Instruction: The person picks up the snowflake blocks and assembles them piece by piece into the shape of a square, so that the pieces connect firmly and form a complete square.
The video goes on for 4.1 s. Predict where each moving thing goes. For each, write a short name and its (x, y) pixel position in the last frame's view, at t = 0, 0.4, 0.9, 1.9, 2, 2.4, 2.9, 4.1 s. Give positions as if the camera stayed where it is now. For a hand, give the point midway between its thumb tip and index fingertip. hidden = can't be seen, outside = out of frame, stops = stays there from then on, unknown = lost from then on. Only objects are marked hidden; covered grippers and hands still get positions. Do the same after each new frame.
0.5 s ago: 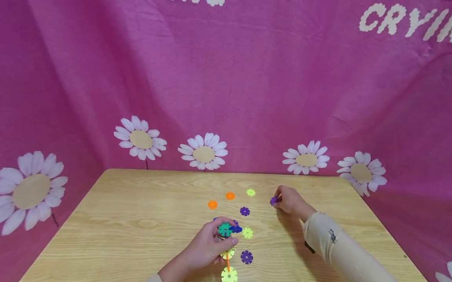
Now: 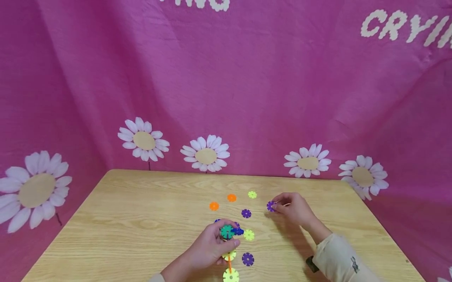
purple snowflake block: (271, 206) (268, 212) (263, 221) (251, 234) (251, 233) (250, 236) (249, 235) (238, 228)
right hand: (273, 202) (272, 207) (266, 216) (255, 229) (254, 229) (253, 231) (252, 230) (260, 217)

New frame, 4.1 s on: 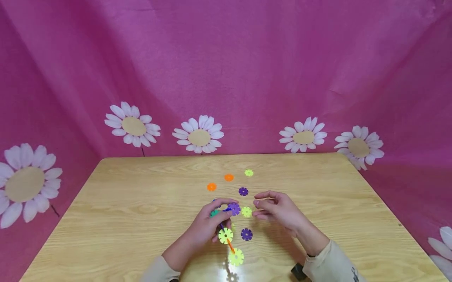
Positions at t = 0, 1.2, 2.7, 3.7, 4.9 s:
purple snowflake block: (234, 208) (232, 208) (234, 213) stops
right hand: (256, 197) (251, 207) (249, 210) (246, 216) (249, 197)

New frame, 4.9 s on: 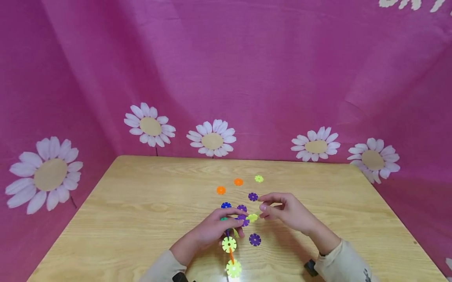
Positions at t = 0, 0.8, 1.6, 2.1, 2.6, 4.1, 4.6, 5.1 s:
purple snowflake block: (253, 197) (253, 197) (253, 197) (255, 193) (257, 199) (260, 212) (261, 213) (260, 216)
right hand: (260, 201) (254, 195) (256, 194) (259, 190) (261, 195) (264, 206) (264, 209) (263, 212)

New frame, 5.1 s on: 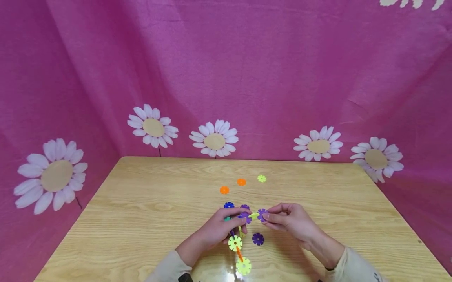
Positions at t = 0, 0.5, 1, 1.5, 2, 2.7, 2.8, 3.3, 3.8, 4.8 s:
multicolored snowflake block assembly: (232, 232) (233, 234) (240, 237) (235, 244) (236, 247) (233, 242) stops
purple snowflake block: (245, 218) (245, 218) (249, 221) (241, 230) (240, 234) (237, 231) stops
yellow snowflake block: (254, 215) (253, 215) (254, 213) (245, 218) (243, 219) (241, 215) stops
purple snowflake block: (263, 215) (261, 213) (260, 209) (248, 210) (247, 213) (243, 211) stops
yellow snowflake block: (262, 179) (262, 179) (262, 179) (262, 179) (262, 179) (262, 179) (262, 179) (261, 178) (263, 180) (262, 194)
right hand: (266, 211) (265, 209) (263, 204) (256, 203) (255, 205) (264, 182) (265, 178) (262, 176) (265, 177) (265, 190)

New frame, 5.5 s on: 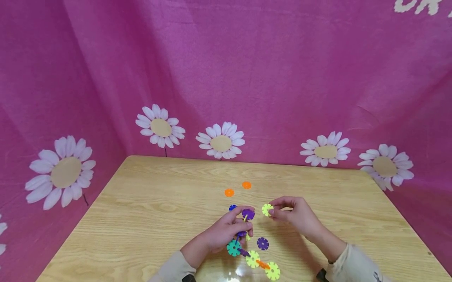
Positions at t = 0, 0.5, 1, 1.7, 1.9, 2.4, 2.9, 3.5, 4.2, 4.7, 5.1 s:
multicolored snowflake block assembly: (238, 246) (238, 246) (240, 248) (241, 248) (240, 247) (240, 246) (245, 254) (248, 253) (240, 249) (237, 247) (236, 246)
purple snowflake block: (248, 214) (248, 214) (249, 215) (249, 214) (248, 212) (248, 212) (245, 215) (241, 221) (238, 216) (236, 214) (235, 213)
yellow snowflake block: (268, 210) (264, 214) (261, 217) (259, 218) (257, 217) (255, 215) (253, 221) (250, 218) (249, 214) (246, 212) (245, 212)
right hand: (271, 205) (267, 210) (265, 216) (263, 218) (262, 218) (259, 216) (255, 218) (255, 213) (256, 213) (260, 198) (253, 187)

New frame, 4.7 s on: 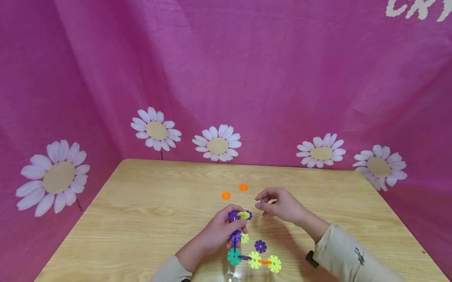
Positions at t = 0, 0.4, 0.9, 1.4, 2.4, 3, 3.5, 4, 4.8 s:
orange snowflake block: (244, 187) (244, 187) (243, 187) (245, 186) (255, 194) (260, 211) (261, 219) stops
right hand: (258, 200) (250, 189) (246, 184) (247, 185) (258, 189) (264, 204) (264, 213) (262, 215) (260, 216)

